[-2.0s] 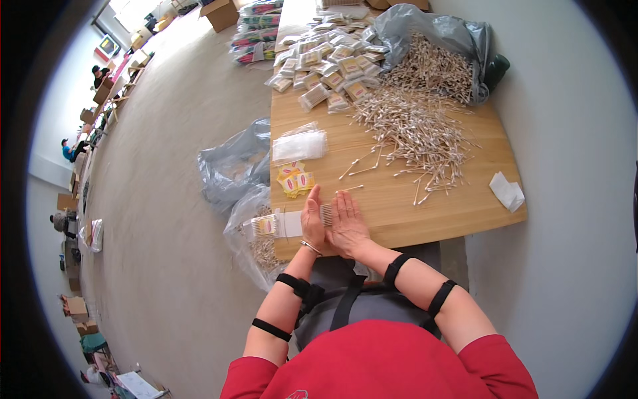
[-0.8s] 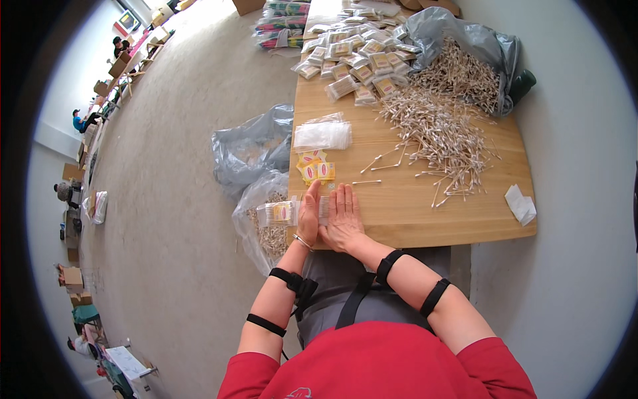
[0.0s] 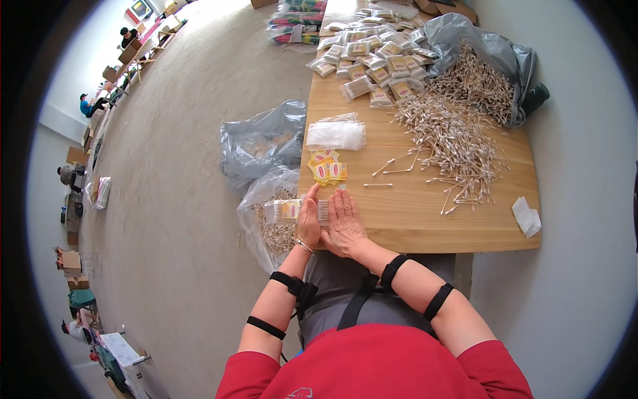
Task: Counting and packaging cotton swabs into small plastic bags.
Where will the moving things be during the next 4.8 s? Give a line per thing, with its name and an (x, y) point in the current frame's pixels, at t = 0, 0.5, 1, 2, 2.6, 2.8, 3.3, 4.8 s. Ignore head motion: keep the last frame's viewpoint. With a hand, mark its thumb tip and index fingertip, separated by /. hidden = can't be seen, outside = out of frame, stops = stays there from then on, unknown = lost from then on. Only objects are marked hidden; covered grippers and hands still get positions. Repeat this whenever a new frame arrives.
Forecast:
aligned bundle of cotton swabs: (324, 210) (323, 210) (317, 210) (306, 210) hidden hidden hidden hidden
left hand: (308, 198)/(316, 185) (291, 197)/(286, 184) (280, 199)/(289, 204) (266, 195)/(287, 192) (272, 196)/(292, 191) (276, 197)/(281, 191) (292, 209)/(294, 209) (282, 200)/(286, 200)

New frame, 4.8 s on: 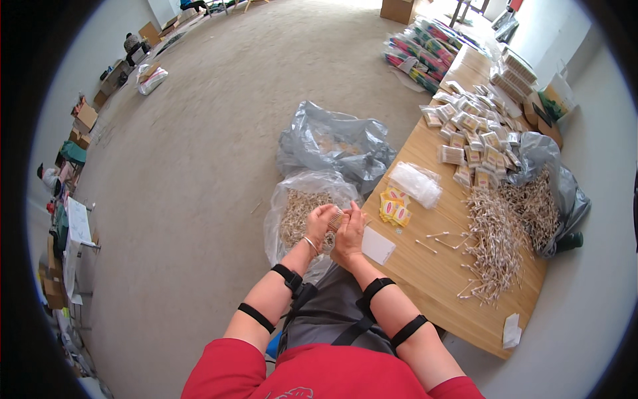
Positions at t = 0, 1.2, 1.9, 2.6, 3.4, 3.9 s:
small labeled bag of cotton swabs: (337, 219) (318, 206) (412, 257) (425, 287) (423, 292) (424, 293)
left hand: (335, 207)/(336, 208) (315, 193)/(310, 196) (412, 248)/(412, 252) (424, 298)/(432, 293) (421, 303)/(425, 296) (426, 306)/(429, 304)
right hand: (345, 216)/(352, 202) (339, 202)/(354, 187) (427, 242)/(425, 246) (428, 293)/(434, 272) (435, 304)/(444, 305) (435, 304)/(443, 306)

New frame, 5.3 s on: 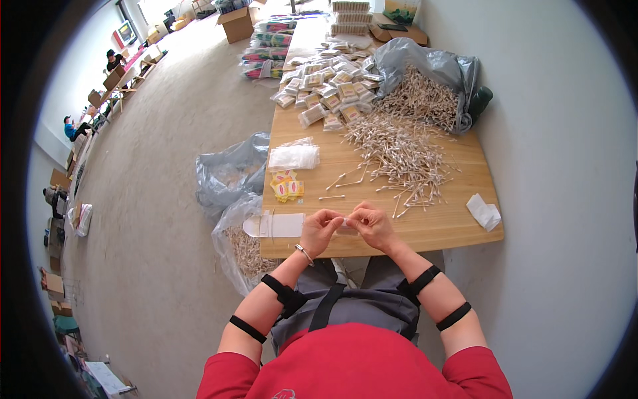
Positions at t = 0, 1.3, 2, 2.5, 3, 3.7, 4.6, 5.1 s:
small labeled bag of cotton swabs: (346, 225) (352, 232) (355, 226) (353, 225) (352, 224) (351, 225) (347, 245) (323, 51)
left hand: (340, 220)/(341, 217) (347, 236)/(347, 230) (346, 229)/(348, 227) (347, 229)/(346, 220) (349, 222)/(345, 224) (347, 224)/(346, 221) (341, 231)/(339, 233) (299, 220)/(300, 227)
right hand: (347, 222)/(351, 223) (361, 234)/(358, 228) (363, 227)/(361, 223) (359, 228)/(359, 218) (354, 221)/(359, 222) (356, 223)/(358, 222) (348, 235)/(349, 233) (355, 130)/(359, 125)

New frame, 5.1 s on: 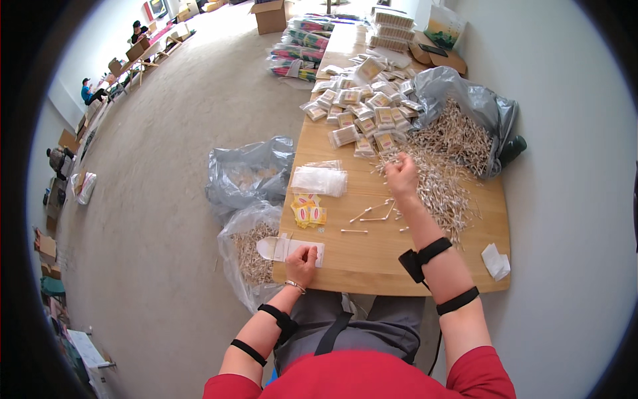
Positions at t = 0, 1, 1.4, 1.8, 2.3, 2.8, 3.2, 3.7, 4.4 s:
empty clear plastic bag: hidden (320, 181) (313, 241) (296, 245) (278, 255) (271, 256) (257, 253) (254, 262) (242, 238)
left hand: (315, 246)/(314, 252) (316, 248)/(315, 252) (307, 240)/(313, 239) (293, 237)/(296, 238) (291, 262)/(283, 257) (263, 263)/(261, 264) (267, 265)/(261, 264) (264, 273)/(260, 273) (243, 243)/(245, 249)
right hand: (388, 163)/(393, 157) (335, 185)/(339, 183) (325, 239)/(326, 247) (317, 247)/(314, 251) (286, 251)/(291, 256) (277, 261)/(285, 264) (274, 258)/(281, 261) (271, 268)/(277, 267) (259, 233)/(262, 232)

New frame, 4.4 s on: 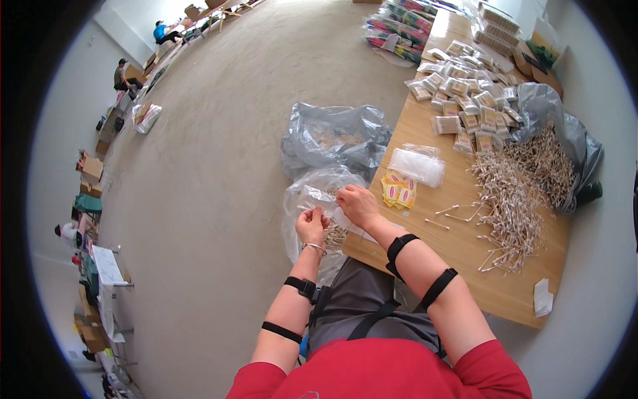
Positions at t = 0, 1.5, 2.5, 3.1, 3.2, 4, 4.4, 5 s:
empty clear plastic bag: (321, 200) (332, 212) (343, 214) stops
small bunch of loose cotton swabs: hidden hidden hidden (495, 258) (490, 254) (469, 221) stops
left hand: (317, 205)/(317, 211) (342, 227)/(330, 223) (377, 230)/(377, 205) (435, 226)/(440, 212) (435, 226)/(440, 213) (435, 229)/(442, 218) stops
right hand: (338, 199)/(341, 199) (350, 207)/(350, 204) (436, 225)/(438, 222) (487, 256)/(500, 251) (482, 253)/(494, 246) (487, 190)/(499, 176) (467, 200)/(472, 187) (456, 171)/(460, 165)

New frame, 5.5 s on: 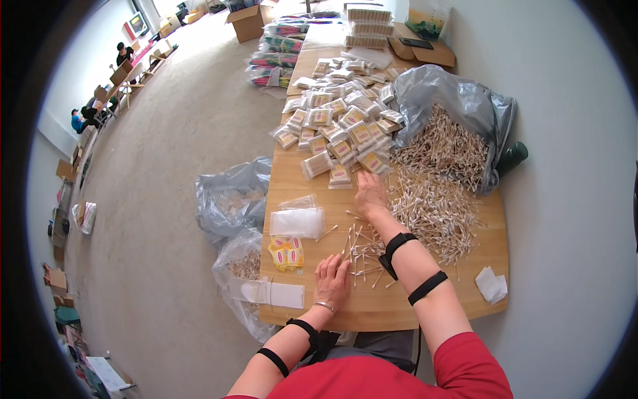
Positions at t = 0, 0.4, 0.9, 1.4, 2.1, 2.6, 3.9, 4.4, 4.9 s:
sealed packet of cotton swabs: (373, 163) (372, 160) (375, 175) stops
small bunch of loose cotton swabs: (364, 252) (364, 252) (364, 252) (364, 252) (359, 261) (355, 253) (362, 277) (372, 279) (367, 280)
left hand: (347, 273)/(347, 260) (345, 273)/(346, 261) (346, 271)/(347, 259) (346, 270)/(344, 254) (351, 269)/(345, 251) (348, 262)/(346, 252) (353, 265)/(351, 254) (364, 285)/(363, 271) (360, 286)/(360, 278)
right hand: (360, 187)/(359, 173) (352, 182)/(351, 170) (375, 220)/(372, 218) (341, 235)/(335, 227) (389, 270)/(396, 255) (384, 275)/(388, 263) (371, 272)/(371, 260) (387, 278)/(396, 264) (377, 264)/(377, 261)

